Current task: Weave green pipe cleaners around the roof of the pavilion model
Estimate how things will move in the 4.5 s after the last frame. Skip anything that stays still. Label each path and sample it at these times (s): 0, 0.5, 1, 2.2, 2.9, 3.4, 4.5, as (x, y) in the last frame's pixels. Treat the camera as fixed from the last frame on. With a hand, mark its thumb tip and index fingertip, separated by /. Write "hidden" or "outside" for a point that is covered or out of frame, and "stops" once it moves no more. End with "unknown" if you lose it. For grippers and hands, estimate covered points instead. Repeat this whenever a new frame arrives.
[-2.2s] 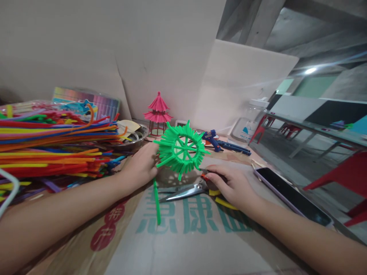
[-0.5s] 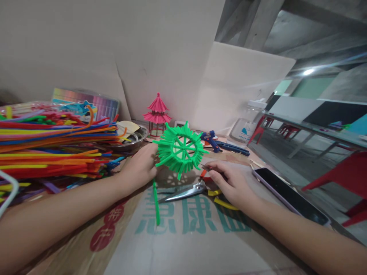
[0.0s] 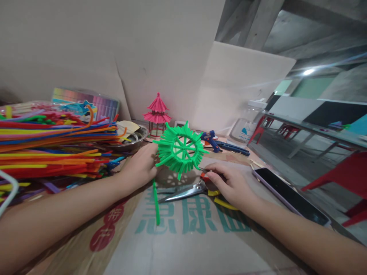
left hand: (161, 163)/(166, 158) (161, 163)/(167, 158) (161, 163)/(166, 158) (160, 163)/(166, 154) (162, 161)/(166, 155) (159, 163)/(167, 154) (168, 158)/(165, 157)

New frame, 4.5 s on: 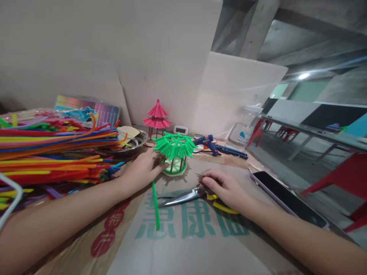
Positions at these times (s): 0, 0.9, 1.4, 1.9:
left hand: (168, 163)/(165, 161) (175, 174)/(168, 170) unknown

